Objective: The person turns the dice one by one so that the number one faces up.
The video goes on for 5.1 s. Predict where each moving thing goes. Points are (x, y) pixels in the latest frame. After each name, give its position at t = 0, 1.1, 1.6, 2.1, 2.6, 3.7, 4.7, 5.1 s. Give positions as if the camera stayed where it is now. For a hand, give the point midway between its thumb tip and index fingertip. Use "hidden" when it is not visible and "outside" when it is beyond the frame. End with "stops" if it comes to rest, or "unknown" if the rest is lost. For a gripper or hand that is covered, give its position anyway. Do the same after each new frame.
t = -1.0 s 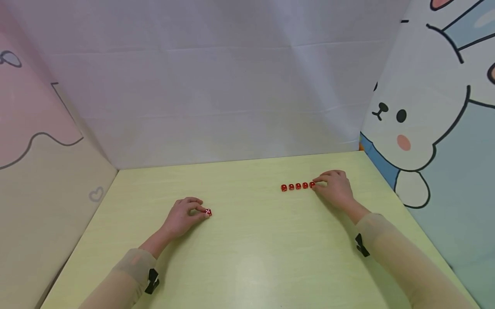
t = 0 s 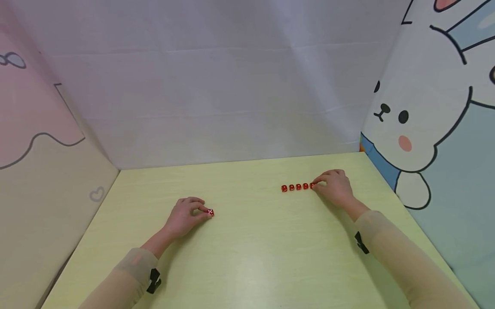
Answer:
red die with white pips: (210, 213) (246, 219) (246, 221) (245, 222) (244, 221) (243, 220) stops
left hand: (208, 215) (242, 222) (243, 224) (242, 222) (242, 221) (240, 223) stops

